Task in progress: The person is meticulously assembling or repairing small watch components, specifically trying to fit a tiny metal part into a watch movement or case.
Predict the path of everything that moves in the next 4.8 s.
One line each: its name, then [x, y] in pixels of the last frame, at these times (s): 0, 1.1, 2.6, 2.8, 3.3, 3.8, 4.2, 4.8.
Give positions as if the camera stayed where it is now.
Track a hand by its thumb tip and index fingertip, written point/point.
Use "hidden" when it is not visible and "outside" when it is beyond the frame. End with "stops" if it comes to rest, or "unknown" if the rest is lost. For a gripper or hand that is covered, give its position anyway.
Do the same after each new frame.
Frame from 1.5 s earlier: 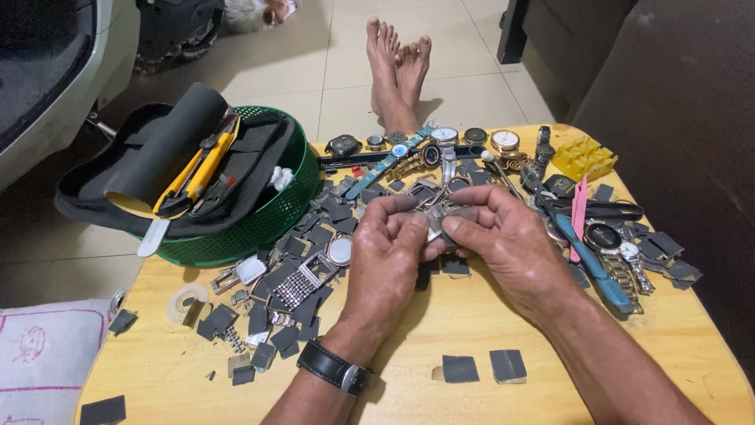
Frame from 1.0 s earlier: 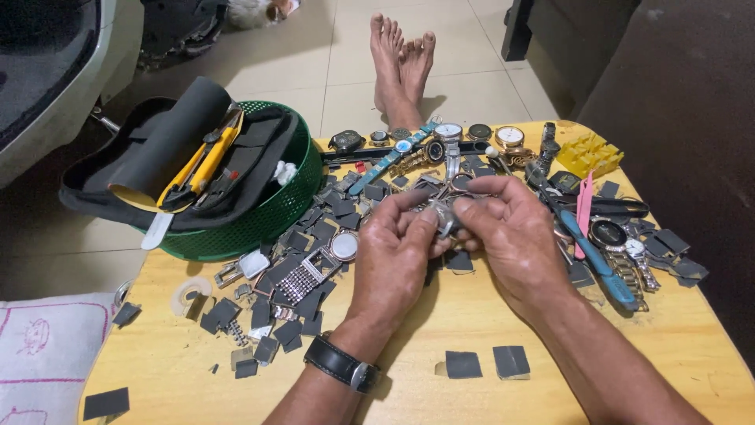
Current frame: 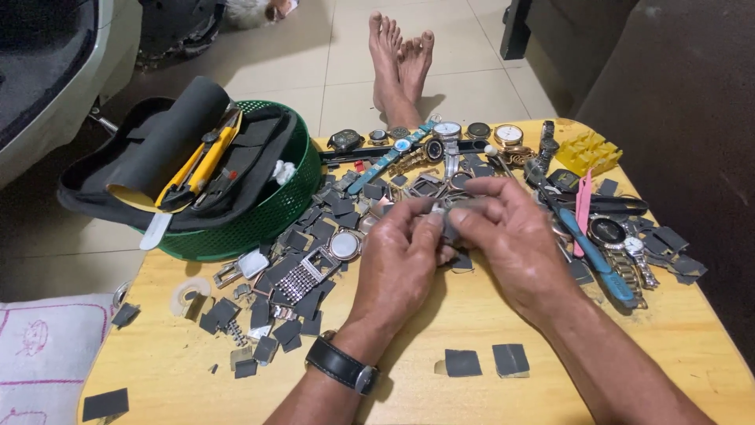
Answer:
silver metal watch clasp: [438, 214] [446, 221] [439, 220] [439, 220] [438, 220] [437, 220] [431, 216] [446, 229]
left hand: [433, 219]/[435, 204] [429, 213]/[437, 209] [427, 211]/[430, 205] [433, 216]/[440, 208] [434, 215]/[441, 208] [417, 210]/[425, 202] [409, 206]/[417, 200] [431, 216]/[439, 212]
right hand: [452, 212]/[467, 184] [458, 205]/[456, 194] [451, 212]/[447, 213] [458, 210]/[454, 211] [453, 209]/[447, 210] [450, 213]/[450, 209] [449, 225]/[451, 217] [453, 217]/[459, 210]

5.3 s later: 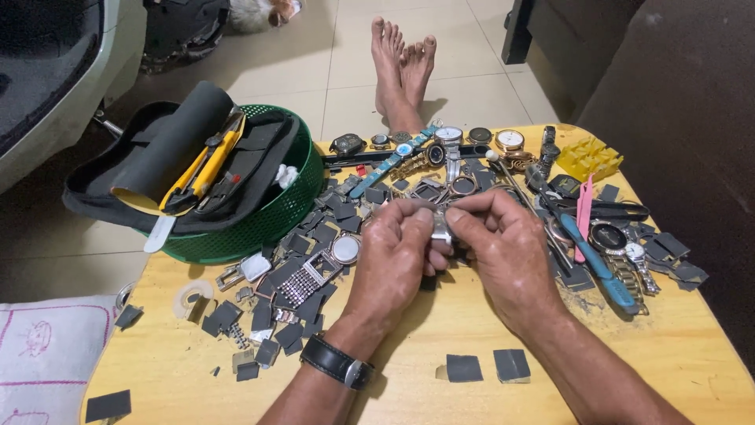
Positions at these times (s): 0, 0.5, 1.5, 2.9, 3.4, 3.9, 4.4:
right hand: [454, 216]/[456, 207] [443, 219]/[446, 211] [449, 212]/[454, 193] [453, 212]/[454, 201] [451, 218]/[449, 201] [444, 211]/[451, 197] [458, 204]/[468, 193]

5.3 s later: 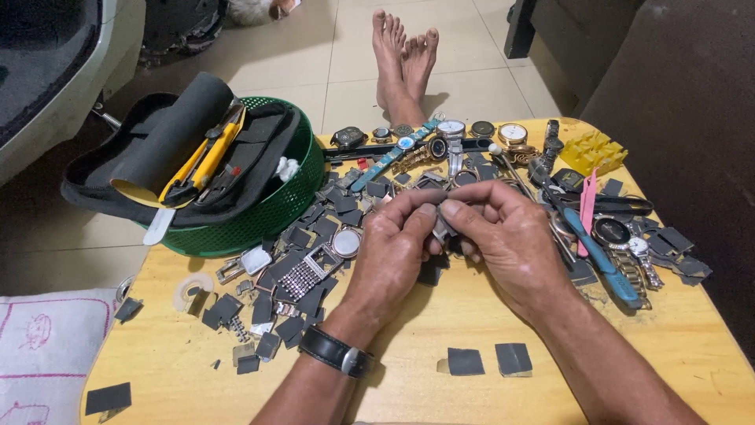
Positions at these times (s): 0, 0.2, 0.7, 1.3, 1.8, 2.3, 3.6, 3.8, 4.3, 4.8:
left hand: [428, 209]/[444, 196] [435, 205]/[429, 193] [428, 218]/[430, 193] [432, 217]/[435, 195] [428, 213]/[431, 195] [429, 217]/[430, 197] [430, 210]/[428, 192] [435, 215]/[431, 195] [433, 209]/[426, 194] [437, 213]/[451, 218]
right hand: [447, 206]/[455, 196] [461, 197]/[471, 188] [460, 198]/[472, 187] [458, 195]/[469, 184] [450, 206]/[453, 193] [458, 200]/[469, 187] [455, 203]/[469, 185] [456, 197]/[465, 190] [459, 201]/[466, 184] [459, 193]/[460, 196]

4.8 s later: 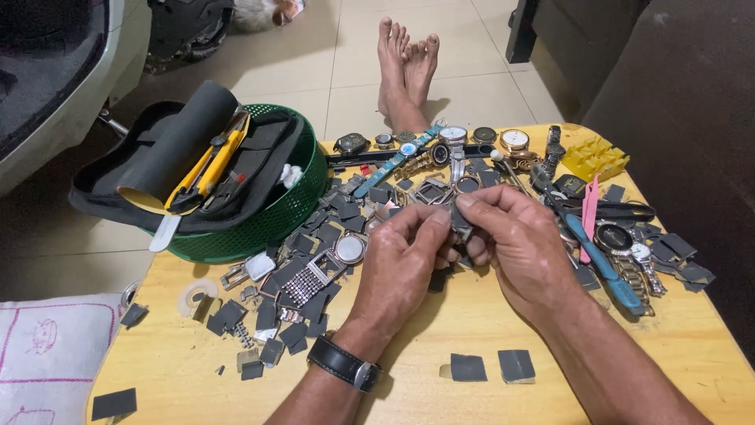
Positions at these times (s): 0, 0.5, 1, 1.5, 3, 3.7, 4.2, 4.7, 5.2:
silver metal watch clasp: [453, 230] [462, 234] [455, 231] [446, 224] [440, 222] stops
left hand: [440, 218]/[453, 223] [441, 225]/[459, 231] [435, 224]/[453, 228] [428, 216]/[440, 213] [426, 215]/[429, 201] stops
right hand: [462, 198]/[462, 200] [461, 204]/[467, 191] [458, 207]/[470, 190] [447, 210]/[463, 187] [456, 210]/[457, 204] [457, 208]/[451, 210] [455, 214]/[450, 215] [448, 212]/[447, 215] [448, 210]/[446, 218]

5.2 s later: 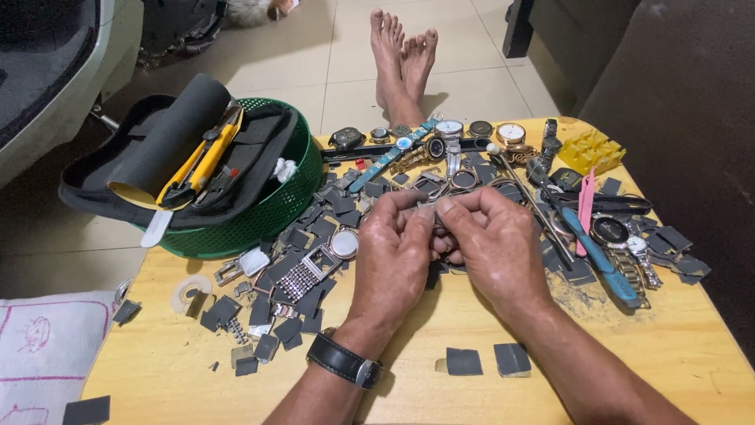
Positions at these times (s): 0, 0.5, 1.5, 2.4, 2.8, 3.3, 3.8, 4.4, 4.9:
left hand: [420, 211]/[424, 197] [421, 213]/[427, 198] [413, 213]/[420, 200] [424, 213]/[424, 195] [420, 212]/[421, 193] [426, 212]/[426, 201] [430, 211]/[429, 201] [426, 205]/[422, 200] [442, 229]/[428, 191]
right hand: [443, 206]/[441, 213] [450, 207]/[446, 215] [444, 218]/[443, 206] [441, 203]/[436, 216] [439, 211]/[436, 234] [451, 199]/[441, 223] [456, 201]/[441, 223] [454, 197]/[442, 220] [456, 200]/[450, 222]

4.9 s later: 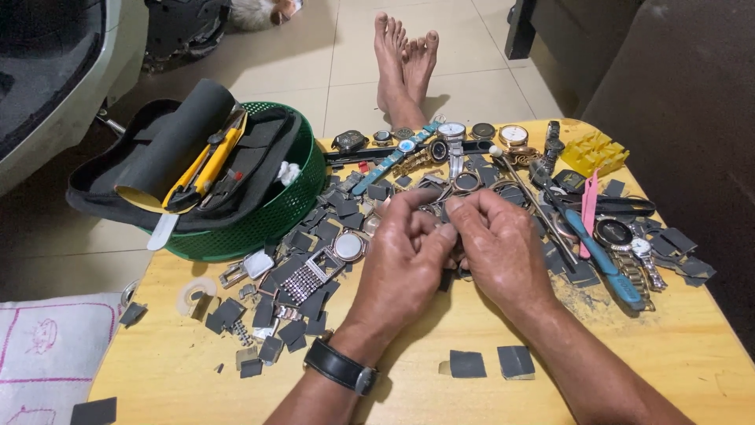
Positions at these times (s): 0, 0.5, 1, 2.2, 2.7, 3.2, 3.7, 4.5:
silver metal watch clasp: [440, 215] [426, 211] [435, 215] [438, 213] [436, 219] [438, 219] [450, 224] [410, 224]
small dark sandpaper piece: hidden [444, 211] [441, 217] [448, 221] [451, 222] [449, 220] [460, 212] [448, 223]
left hand: [444, 231]/[429, 193] [422, 221]/[418, 194] [425, 213]/[424, 205] [428, 220]/[431, 208] [421, 216]/[426, 203] [423, 211]/[432, 205] [433, 217]/[437, 211] [399, 213]/[411, 207]
right hand: [458, 202]/[452, 223] [458, 197]/[451, 216] [452, 205]/[447, 222] [454, 205]/[454, 187] [454, 207]/[458, 187] [451, 201]/[461, 185] [463, 194]/[470, 189] [455, 217]/[457, 200]

